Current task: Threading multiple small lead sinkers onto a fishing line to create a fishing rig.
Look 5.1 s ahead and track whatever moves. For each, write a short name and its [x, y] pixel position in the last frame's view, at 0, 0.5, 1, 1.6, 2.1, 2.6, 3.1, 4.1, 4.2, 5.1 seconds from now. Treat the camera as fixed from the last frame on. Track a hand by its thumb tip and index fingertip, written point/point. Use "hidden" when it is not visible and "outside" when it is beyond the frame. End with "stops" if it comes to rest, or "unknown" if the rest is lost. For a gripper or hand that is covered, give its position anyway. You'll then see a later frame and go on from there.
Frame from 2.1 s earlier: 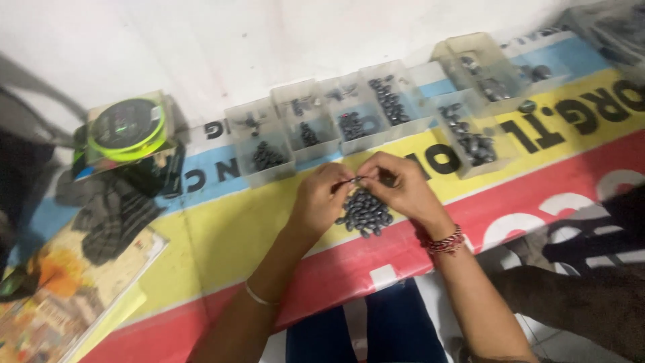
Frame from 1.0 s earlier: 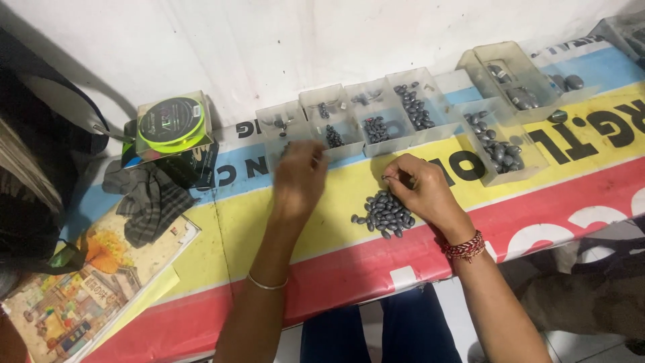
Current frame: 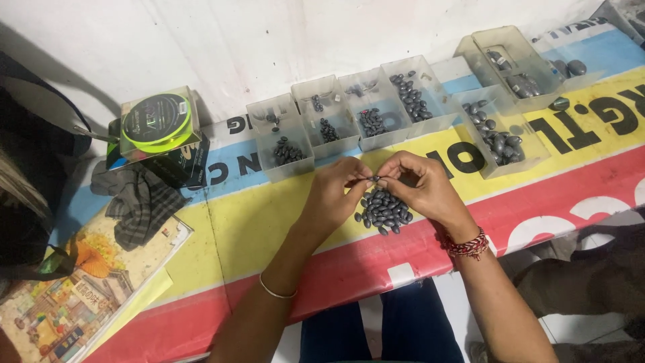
small oval lead sinker: [370, 178] [359, 172] hidden hidden hidden hidden hidden hidden hidden hidden
small oval lead sinker: hidden hidden hidden hidden hidden hidden [365, 193] [360, 177] hidden hidden
left hand: [369, 182]/[368, 174] [360, 173]/[361, 166] [340, 184]/[343, 172] [362, 193]/[360, 185] [370, 187]/[370, 176] [314, 152]/[311, 143] [363, 195]/[368, 191] [361, 181]/[360, 173] [335, 162]/[338, 157] [362, 195]/[359, 188]

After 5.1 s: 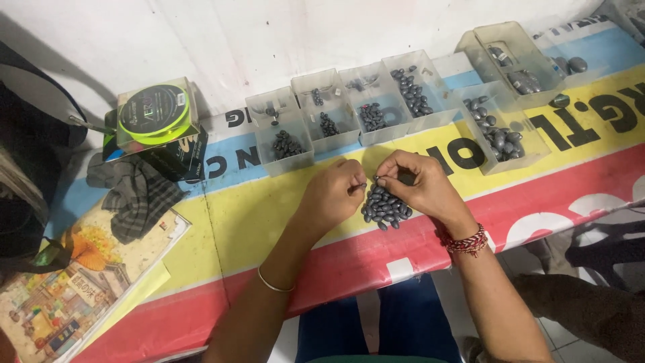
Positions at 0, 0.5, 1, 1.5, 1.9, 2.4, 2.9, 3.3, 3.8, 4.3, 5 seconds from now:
small oval lead sinker: hidden hidden hidden hidden [371, 190] [371, 171] hidden hidden hidden hidden hidden
small oval lead sinker: hidden hidden hidden hidden hidden hidden hidden hidden [366, 184] [367, 177] [281, 134]
left hand: [362, 190]/[359, 183] [367, 185]/[365, 179] [308, 146]/[307, 135] [374, 191]/[379, 185] [369, 196]/[371, 187] [370, 174]/[372, 167] [352, 162]/[354, 156] [337, 164]/[338, 155] [366, 189]/[361, 183] [369, 182]/[366, 173] [279, 141]/[277, 134]
right hand: [380, 184]/[376, 176] [377, 186]/[374, 177] [384, 174]/[381, 165] [386, 171]/[383, 164] [385, 175]/[382, 166] [380, 180]/[377, 172] [379, 178]/[377, 170] [384, 174]/[382, 165] [379, 180]/[376, 172] [376, 184]/[373, 177] [387, 172]/[384, 165]

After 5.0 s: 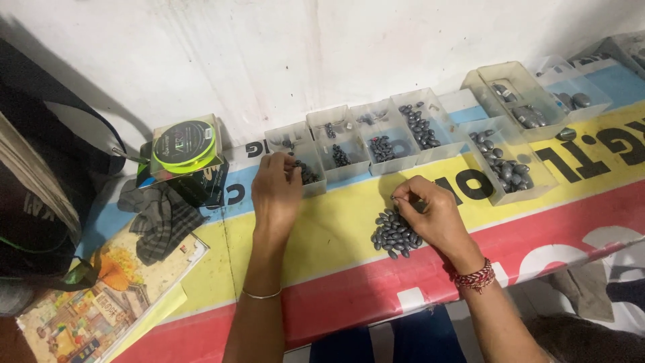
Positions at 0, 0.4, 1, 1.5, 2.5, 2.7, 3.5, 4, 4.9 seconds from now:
small oval lead sinker: hidden hidden hidden hidden [384, 201] [343, 173] hidden hidden hidden
small oval lead sinker: hidden hidden hidden hidden hidden hidden hidden [376, 207] [354, 212]
left hand: [294, 170]/[293, 165] [375, 228]/[376, 221] [377, 220]/[378, 217] [375, 223]/[373, 214] [380, 200]/[383, 196] [342, 177]/[343, 174] [380, 221]/[384, 213] [378, 212]/[376, 203] [354, 216]/[350, 214]
right hand: [397, 201]/[394, 194] [400, 201]/[399, 193] [395, 204]/[395, 197] [391, 212]/[388, 204] [390, 207]/[388, 200] [391, 204]/[391, 196] [396, 204]/[393, 194] [384, 209]/[381, 198] [380, 242]/[378, 240]

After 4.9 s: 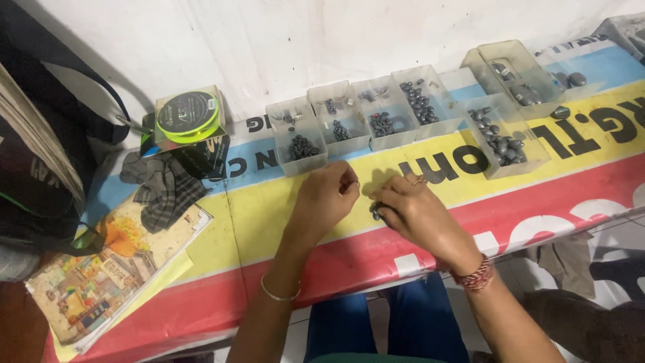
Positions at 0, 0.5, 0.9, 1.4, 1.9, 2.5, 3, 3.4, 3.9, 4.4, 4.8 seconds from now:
small oval lead sinker: [356, 184] [351, 218] [355, 221] [361, 226] [364, 231] [356, 229] [356, 228] [350, 225] [359, 226] hidden hidden
small oval lead sinker: hidden hidden hidden hidden hidden hidden hidden hidden [369, 225] [382, 211] [407, 201]
left hand: [356, 187]/[352, 186] [348, 223]/[352, 211] [351, 222]/[356, 212] [357, 229]/[361, 218] [363, 233]/[366, 224] [356, 234]/[358, 224] [353, 232]/[356, 223] [349, 230]/[350, 219] [355, 229]/[358, 221] [307, 153]/[312, 147] [370, 202]/[373, 191]
right hand: [380, 211]/[378, 209] [375, 218]/[381, 225] [380, 228]/[378, 229] [367, 231]/[366, 220] [368, 234]/[370, 228] [353, 190]/[352, 195] [343, 160]/[346, 171] [366, 218]/[371, 213] [367, 233]/[366, 223] [383, 215]/[383, 209] [407, 205]/[410, 197]

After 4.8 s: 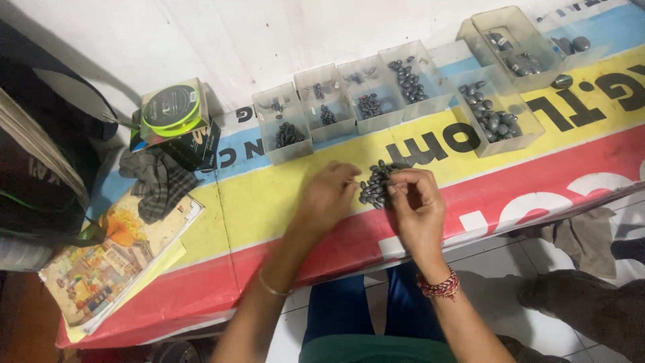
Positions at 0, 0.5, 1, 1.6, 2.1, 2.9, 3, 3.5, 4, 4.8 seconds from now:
small oval lead sinker: [389, 184] [381, 188] [371, 196] [369, 198] [385, 185] [387, 185] [382, 187] [371, 195] [371, 196] [367, 200]
left hand: [356, 186]/[359, 175] [363, 186]/[367, 173] [361, 201]/[362, 183] [361, 203]/[363, 187] [302, 143]/[304, 137] [362, 199]/[367, 190] [357, 196]/[364, 188] [361, 197]/[368, 189] [359, 198]/[366, 188] [361, 201]/[362, 193]
right hand: [389, 187]/[391, 179] [377, 193]/[382, 180] [366, 201]/[372, 189] [363, 205]/[369, 188] [383, 190]/[387, 179] [390, 188]/[394, 178] [380, 192]/[383, 179] [369, 200]/[371, 192] [366, 201]/[368, 194] [363, 206]/[363, 194]

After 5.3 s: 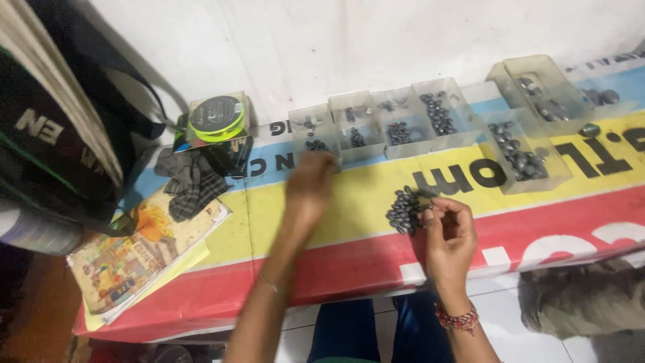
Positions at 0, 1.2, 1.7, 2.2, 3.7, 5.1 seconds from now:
small oval lead sinker: [428, 207] [398, 223] [393, 226] [407, 212] [393, 228] [430, 207]
left hand: [329, 168]/[335, 164] [382, 227]/[388, 218] [382, 228]/[389, 219] [340, 178]/[343, 176] [386, 235]/[382, 229] [338, 168]/[338, 164]
right hand: [427, 211]/[434, 201] [393, 227]/[393, 216] [387, 229]/[389, 221] [407, 217]/[411, 209] [390, 232]/[391, 224] [432, 210]/[437, 204]

